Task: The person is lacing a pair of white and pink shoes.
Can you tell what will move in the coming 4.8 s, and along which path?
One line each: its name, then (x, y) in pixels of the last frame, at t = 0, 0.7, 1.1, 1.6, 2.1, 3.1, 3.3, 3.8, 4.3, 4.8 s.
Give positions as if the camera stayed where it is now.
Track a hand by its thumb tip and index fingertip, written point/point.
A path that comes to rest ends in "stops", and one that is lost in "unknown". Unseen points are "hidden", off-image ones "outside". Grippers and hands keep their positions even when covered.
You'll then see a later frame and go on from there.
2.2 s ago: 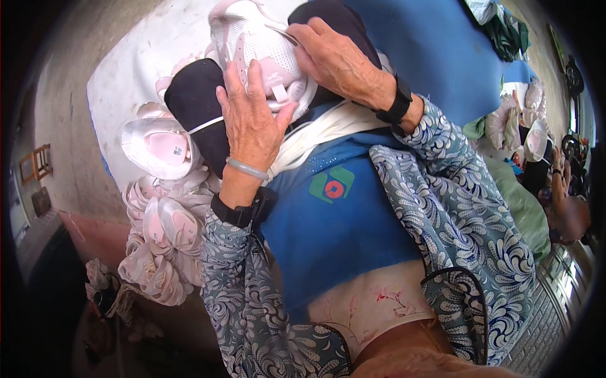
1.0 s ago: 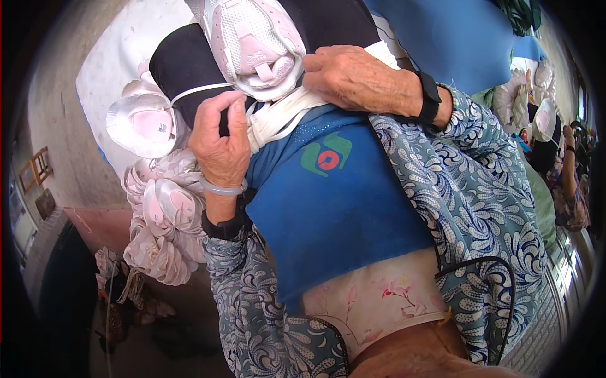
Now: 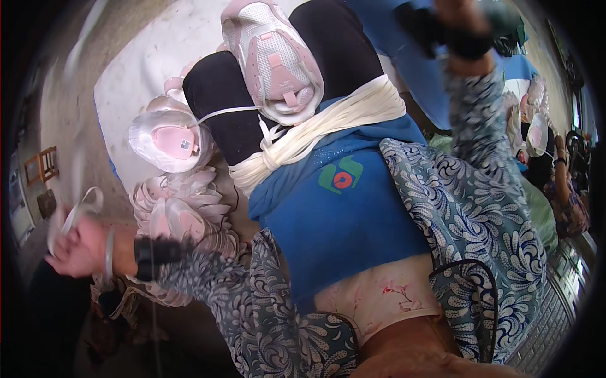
white and pink shoe: (273, 61) (273, 61) (273, 61) (273, 61) (273, 61) (273, 62) (273, 63) (285, 59) (280, 60) (280, 63)
white shoelace: (83, 43) (230, 97) (250, 125) (251, 124) (254, 121) (269, 133) (268, 135) (271, 43) (268, 41) (264, 42)
left hand: (55, 262)/(70, 260) (222, 140)/(227, 162) (225, 97)/(210, 94) (202, 130)/(198, 131) (197, 99)/(202, 91) (268, 65)/(251, 60) (261, 63)/(244, 55) (268, 52)/(267, 44) (262, 53)/(262, 46) (261, 50)/(259, 45)

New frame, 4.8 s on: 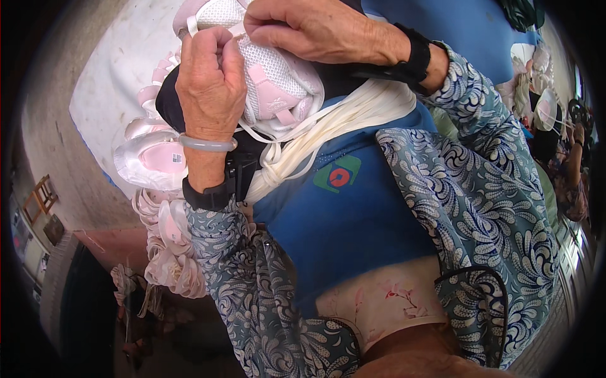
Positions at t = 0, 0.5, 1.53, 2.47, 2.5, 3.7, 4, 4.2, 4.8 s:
white shoelace: (237, 32) (237, 32) (231, 35) (233, 33) (233, 33) (233, 34) (233, 36) (233, 37) (227, 45)
left hand: (235, 41)/(231, 37) (233, 43)/(227, 40) (235, 44)/(226, 41) (232, 45)/(225, 42) (232, 44)/(225, 42) (235, 43)/(228, 40) (235, 44)/(229, 40) (236, 43)/(230, 37) (235, 63)/(216, 58)
right hand: (264, 35)/(270, 28) (263, 31)/(267, 24) (265, 40)/(266, 31) (261, 34)/(266, 24) (261, 34)/(266, 25) (264, 38)/(269, 30) (262, 39)/(260, 29) (259, 35)/(256, 27) (251, 36)/(248, 29)

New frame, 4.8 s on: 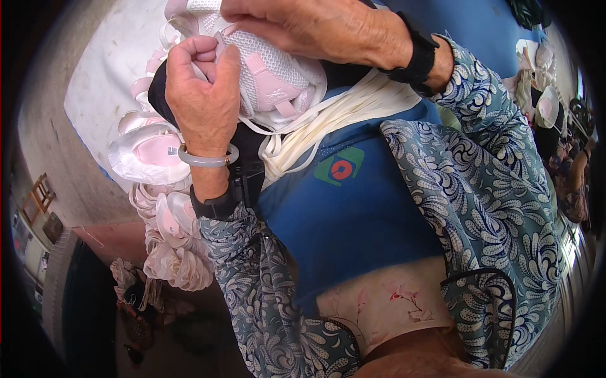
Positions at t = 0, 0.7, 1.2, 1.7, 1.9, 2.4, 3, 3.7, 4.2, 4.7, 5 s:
white and pink shoe: (255, 55) (254, 60) (261, 55) (239, 70) (242, 66) (243, 59) (249, 59) (236, 57) stops
white shoelace: (225, 31) (219, 33) (229, 28) (216, 42) (219, 41) (223, 37) (222, 44) (210, 99) (230, 132) (222, 118) (235, 112)
left hand: (234, 51)/(213, 45) (226, 47)/(212, 44) (223, 38)/(219, 31) (204, 54)/(195, 50) (204, 59)/(197, 54) (206, 50)/(199, 50) (201, 57)/(197, 53) (184, 105)/(192, 103) (304, 167)/(282, 176) (299, 158)/(277, 165) (305, 156)/(281, 165)
right hand: (253, 21)/(250, 14) (249, 26)/(233, 14) (255, 22)/(259, 14) (246, 34)/(252, 20) (259, 25)/(261, 9) (257, 33)/(263, 16) (262, 34)/(269, 22) (213, 77)/(214, 67) (247, 111)/(246, 130) (241, 93)/(234, 110) (252, 85)/(241, 105)

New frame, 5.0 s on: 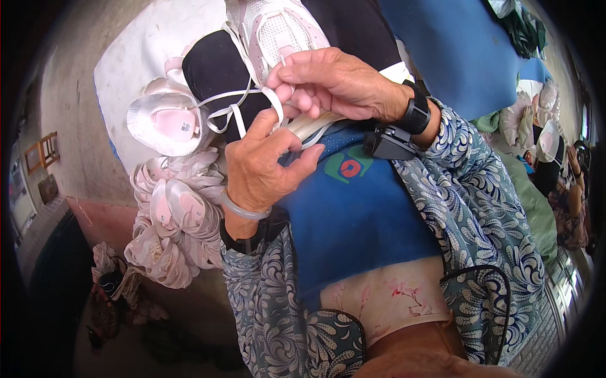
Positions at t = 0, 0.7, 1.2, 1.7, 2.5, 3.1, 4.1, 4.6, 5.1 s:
white and pink shoe: (281, 40) (281, 40) (281, 40) (281, 40) (281, 40) (274, 43) (271, 51) (271, 55) (264, 38)
white shoelace: (263, 91) (263, 85) (259, 83) (237, 37) (179, 93) (177, 35) (132, 106) (126, 119) (189, 74)
left hand: (315, 147)/(292, 149) (300, 133)/(288, 124) (309, 141)/(301, 136) (244, 84)/(233, 58) (56, 87)/(83, 60) (82, 38)/(99, 28) unknown
right hand: (284, 69)/(270, 87) (294, 69)/(280, 88) (289, 68)/(265, 87) (249, 73)/(238, 59) outside (277, 94)/(278, 81) (325, 52)/(331, 42) (287, 59)/(294, 34) (279, 13)/(275, 7)

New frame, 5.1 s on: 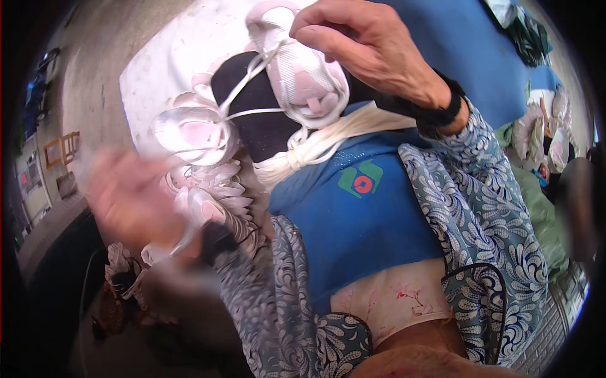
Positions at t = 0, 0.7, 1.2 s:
white shoelace: (237, 90) (233, 95) (363, 13)
left hand: (112, 169)/(123, 148) (279, 56)/(288, 52) (201, 32)/(219, 29)
right hand: (310, 47)/(306, 41) (279, 52)/(273, 42) outside

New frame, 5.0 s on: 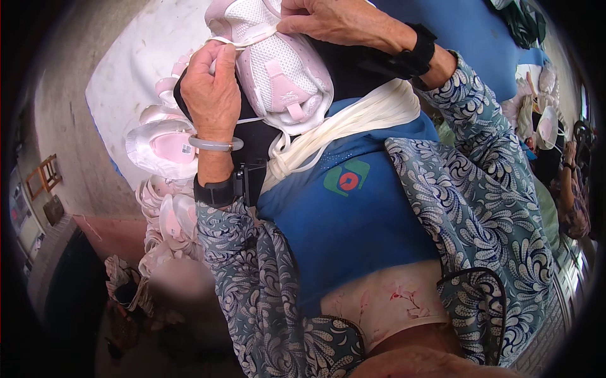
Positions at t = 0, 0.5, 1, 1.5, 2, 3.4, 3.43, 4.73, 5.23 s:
white and pink shoe: (275, 62) (276, 60) (275, 52) (279, 52) (275, 53) (260, 44) (260, 44) (255, 45) (255, 45)
white shoelace: (250, 42) (253, 36) (257, 29) (262, 24) (257, 27) (261, 21) (257, 23) (357, 156) (390, 101)
left hand: (231, 46)/(227, 46) (240, 43)/(227, 35) (269, 55)/(243, 31) (277, 45)/(251, 37) (273, 40)/(249, 44) (249, 53)/(232, 33) (247, 52)/(231, 32) (253, 26)/(300, 28) (450, 182)/(451, 174)
right hand: (290, 21)/(307, 19) (287, 32)/(303, 27) (294, 45)/(297, 29) (302, 44)/(306, 35) (292, 46)/(287, 29) (270, 53)/(273, 45) (265, 51)/(270, 43) (461, 292)/(458, 267) (306, 55)/(297, 89)

